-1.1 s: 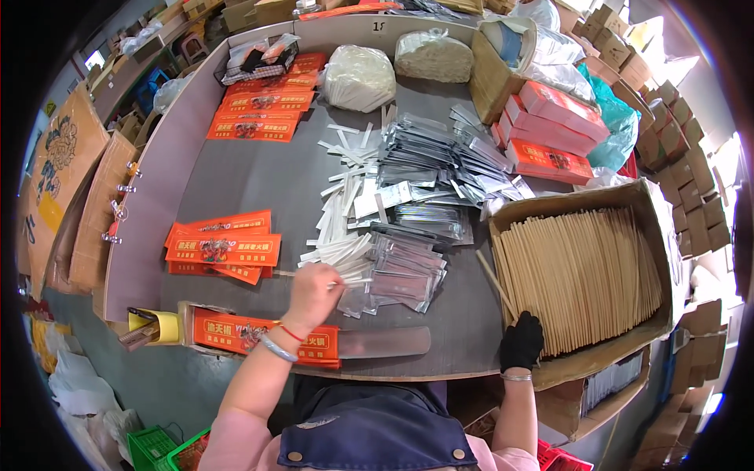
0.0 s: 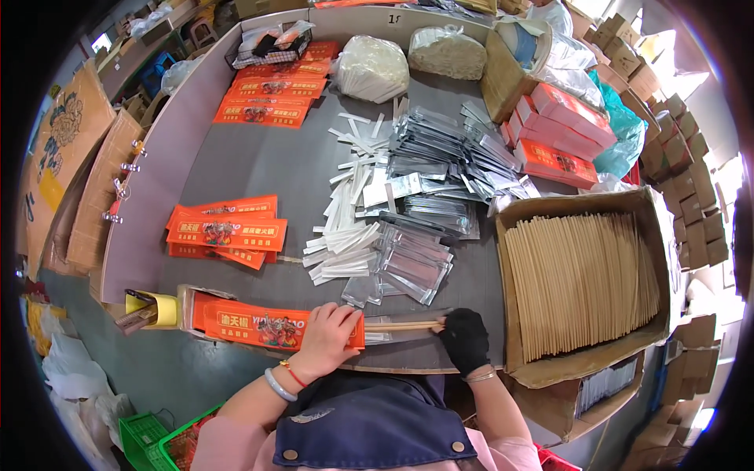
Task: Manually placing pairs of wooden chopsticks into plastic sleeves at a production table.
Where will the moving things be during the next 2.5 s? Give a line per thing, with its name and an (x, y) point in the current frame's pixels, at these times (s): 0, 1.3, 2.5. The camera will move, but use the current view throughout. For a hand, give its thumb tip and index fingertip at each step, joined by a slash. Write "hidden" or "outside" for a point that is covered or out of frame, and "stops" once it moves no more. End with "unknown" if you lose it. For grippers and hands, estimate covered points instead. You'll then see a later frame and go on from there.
orange printed chopstick sleeve: (277, 327) (232, 203) (232, 203)
left hand: (362, 351)/(366, 314) (348, 334)/(325, 294) (399, 273)/(409, 257)
right hand: (428, 334)/(431, 321) (362, 358)/(375, 324) (514, 327)/(521, 325)

